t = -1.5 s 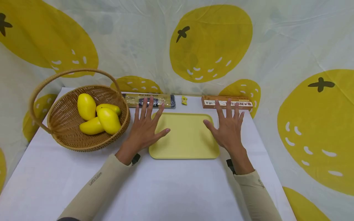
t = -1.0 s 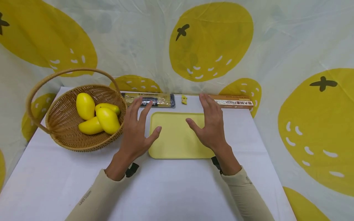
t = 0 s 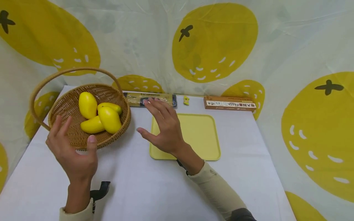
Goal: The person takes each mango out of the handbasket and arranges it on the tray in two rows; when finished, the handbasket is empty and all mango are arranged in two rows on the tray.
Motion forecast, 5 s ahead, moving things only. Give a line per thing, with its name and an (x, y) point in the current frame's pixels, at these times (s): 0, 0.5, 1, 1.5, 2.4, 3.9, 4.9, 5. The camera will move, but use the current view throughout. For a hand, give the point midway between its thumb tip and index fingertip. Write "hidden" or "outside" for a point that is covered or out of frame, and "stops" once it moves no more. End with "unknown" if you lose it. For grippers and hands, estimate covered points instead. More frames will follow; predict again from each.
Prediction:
yellow mango: (110, 120) (110, 120) (110, 120) (110, 120) (111, 120) (111, 118) (137, 107) (141, 107)
left hand: (82, 126) (66, 134) (74, 135) (78, 138) stops
right hand: (144, 117) (122, 123) (117, 125) (114, 124) (108, 121) (109, 114) (140, 101) (144, 101)

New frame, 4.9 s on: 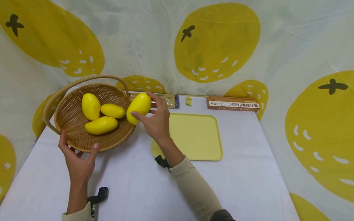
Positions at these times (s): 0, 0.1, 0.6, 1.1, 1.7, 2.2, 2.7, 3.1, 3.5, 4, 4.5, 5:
yellow mango: (139, 108) (143, 108) (161, 110) (165, 116) (167, 119) (168, 119) (167, 120) (167, 120) (168, 116) stops
right hand: (142, 102) (146, 101) (166, 104) (171, 109) (174, 113) (178, 114) (178, 114) (175, 114) (177, 113) (179, 109) (160, 102) (128, 108)

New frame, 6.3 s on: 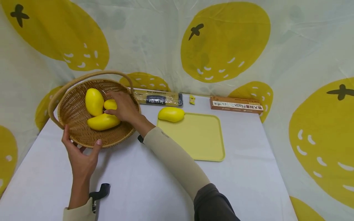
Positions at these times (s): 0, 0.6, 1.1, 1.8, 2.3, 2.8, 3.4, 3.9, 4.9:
yellow mango: (112, 106) (112, 107) (110, 108) (114, 108) (121, 107) (138, 108) (165, 112) (184, 114) (201, 118)
right hand: (107, 103) (111, 106) (109, 105) (111, 107) (120, 107) (138, 108) (166, 112) (186, 115) (204, 118)

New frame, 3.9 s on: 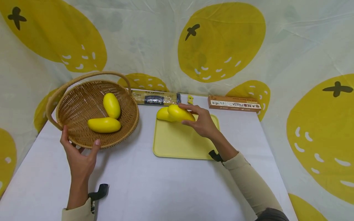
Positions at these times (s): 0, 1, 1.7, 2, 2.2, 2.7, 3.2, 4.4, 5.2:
yellow mango: (181, 114) (198, 117) (197, 121) stops
right hand: (183, 114) (202, 117) (198, 117) (185, 114) (173, 113) (139, 114) (110, 118) (101, 127) (101, 129)

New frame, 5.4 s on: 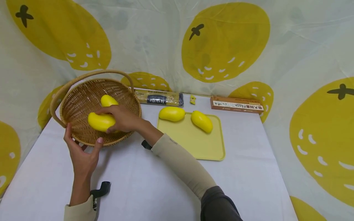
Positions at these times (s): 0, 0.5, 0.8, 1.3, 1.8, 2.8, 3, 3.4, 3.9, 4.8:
yellow mango: (103, 122) (108, 117) (115, 117) (142, 116) (167, 118) (171, 136) (171, 136) (172, 133) stops
right hand: (103, 123) (109, 118) (118, 118) (144, 118) (169, 120) (174, 136) (173, 136) (169, 126) (146, 113) (112, 106)

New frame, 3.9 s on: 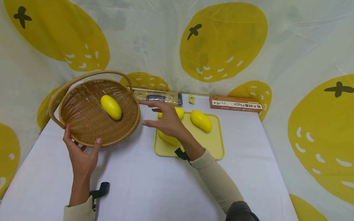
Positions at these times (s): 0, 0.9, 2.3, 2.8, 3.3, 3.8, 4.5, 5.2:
yellow mango: (111, 107) (111, 107) (109, 107) (110, 110) (107, 109) (109, 110) (116, 110) (136, 114)
right hand: (144, 113) (110, 106) (106, 106) (108, 107) (104, 106) (107, 108) (115, 110) (138, 114)

